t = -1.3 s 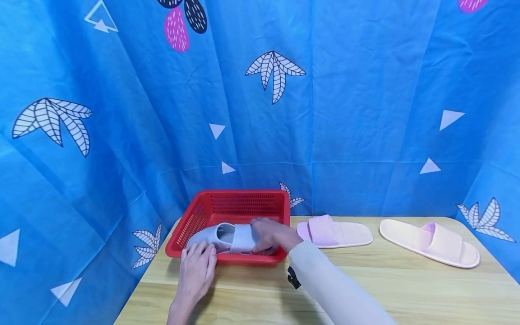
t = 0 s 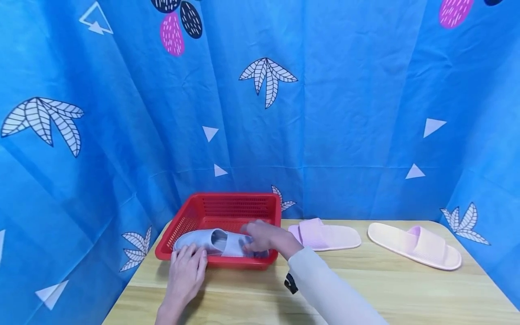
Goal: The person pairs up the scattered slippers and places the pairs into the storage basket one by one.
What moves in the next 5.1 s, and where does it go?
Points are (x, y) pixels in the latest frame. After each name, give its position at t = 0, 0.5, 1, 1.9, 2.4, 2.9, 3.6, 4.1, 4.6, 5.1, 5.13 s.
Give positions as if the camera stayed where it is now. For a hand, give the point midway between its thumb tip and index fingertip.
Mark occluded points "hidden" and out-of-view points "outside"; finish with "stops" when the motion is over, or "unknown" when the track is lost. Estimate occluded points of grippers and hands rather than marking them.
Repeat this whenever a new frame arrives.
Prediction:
left hand: (201, 252) (200, 253) (209, 243) (239, 225) (252, 214) (270, 208) (288, 203) (306, 206) (322, 212) (327, 214) (327, 214)
right hand: (237, 243) (245, 242) (257, 243) (292, 237) (312, 231) (330, 225) (364, 216) (382, 214) (404, 214) (414, 213) (414, 213)

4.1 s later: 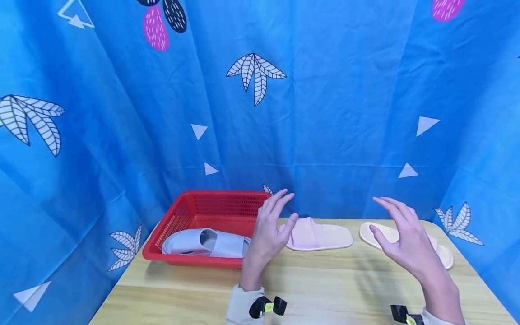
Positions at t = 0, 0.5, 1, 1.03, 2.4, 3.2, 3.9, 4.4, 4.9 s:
pink slipper: (390, 237) (390, 237) (390, 237) (390, 237) (390, 237) (402, 242) stops
left hand: (293, 206) (310, 212) (315, 215) (315, 215) (314, 223) (313, 229) (310, 234) stops
right hand: (371, 215) (393, 215) (404, 214) (404, 214) (409, 233) (409, 241) (412, 246) (414, 249) (414, 251)

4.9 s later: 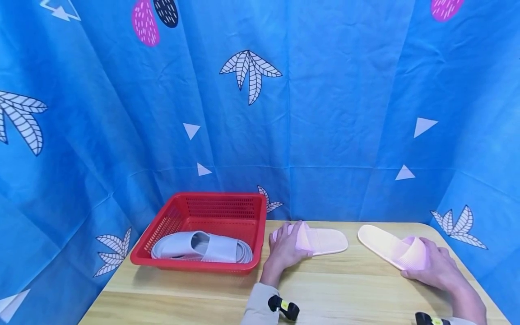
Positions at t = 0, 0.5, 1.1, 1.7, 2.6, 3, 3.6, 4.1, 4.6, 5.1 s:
pink slipper: (311, 240) (310, 241) (311, 241) (315, 238) (317, 228) (313, 223) (307, 219) (297, 215) (291, 210) (287, 208)
pink slipper: (403, 251) (406, 251) (411, 250) (415, 246) (423, 234) (431, 232) (435, 225) (433, 221) (429, 219) (425, 219)
left hand: (303, 238) (303, 238) (304, 237) (309, 234) (309, 226) (306, 222) (299, 218) (291, 215) (283, 211) (280, 209)
right hand: (411, 254) (414, 254) (422, 252) (426, 247) (435, 235) (443, 235) (449, 231) (450, 228) (447, 228) (441, 227)

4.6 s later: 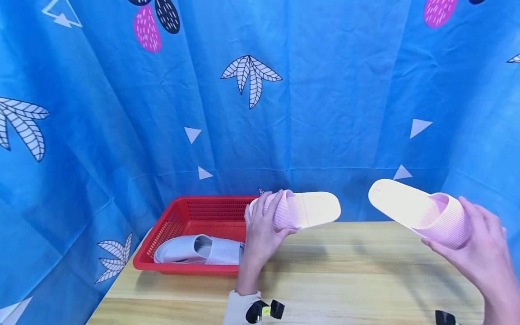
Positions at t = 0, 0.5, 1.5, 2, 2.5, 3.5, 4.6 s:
pink slipper: (295, 210) (292, 209) (295, 210) (296, 211) (298, 212) (301, 215) (309, 219)
pink slipper: (427, 215) (424, 216) (410, 218) (407, 221) (401, 223) (391, 224) (383, 225)
left hand: (286, 211) (283, 210) (287, 212) (288, 212) (290, 213) (293, 215) (299, 219)
right hand: (443, 224) (438, 223) (424, 224) (421, 225) (411, 227) (396, 227) (388, 228)

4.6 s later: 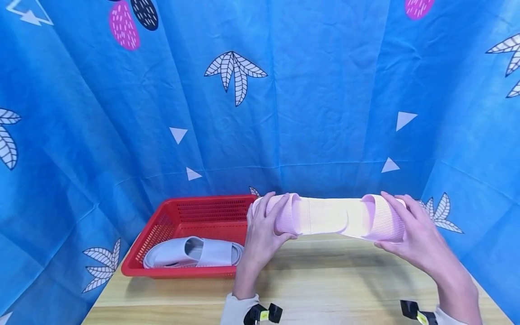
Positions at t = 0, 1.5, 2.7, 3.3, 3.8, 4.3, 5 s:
pink slipper: (299, 216) (308, 219) (314, 220) (318, 222) (320, 223) (323, 225) (325, 226)
pink slipper: (371, 218) (358, 222) (352, 222) (349, 223) (347, 224) (344, 226) (342, 228)
left hand: (289, 216) (299, 219) (304, 219) (305, 222) (308, 224) (309, 226) (312, 226)
right hand: (376, 221) (364, 222) (357, 223) (353, 225) (351, 226) (348, 227) (344, 228)

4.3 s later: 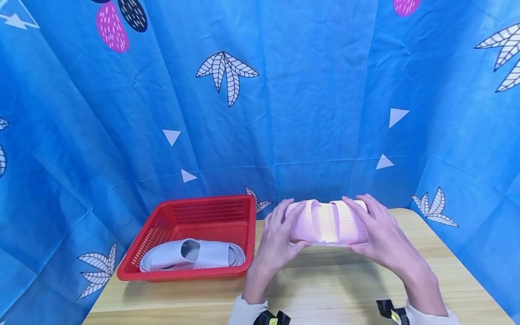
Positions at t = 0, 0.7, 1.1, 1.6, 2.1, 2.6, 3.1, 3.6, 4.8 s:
left hand: (305, 225) (308, 224) (308, 226) (310, 227) (311, 226) (310, 227) (312, 226) (303, 225) (243, 245)
right hand: (343, 225) (339, 226) (341, 229) (338, 229) (336, 229) (334, 230) (337, 229) (338, 229) (339, 233)

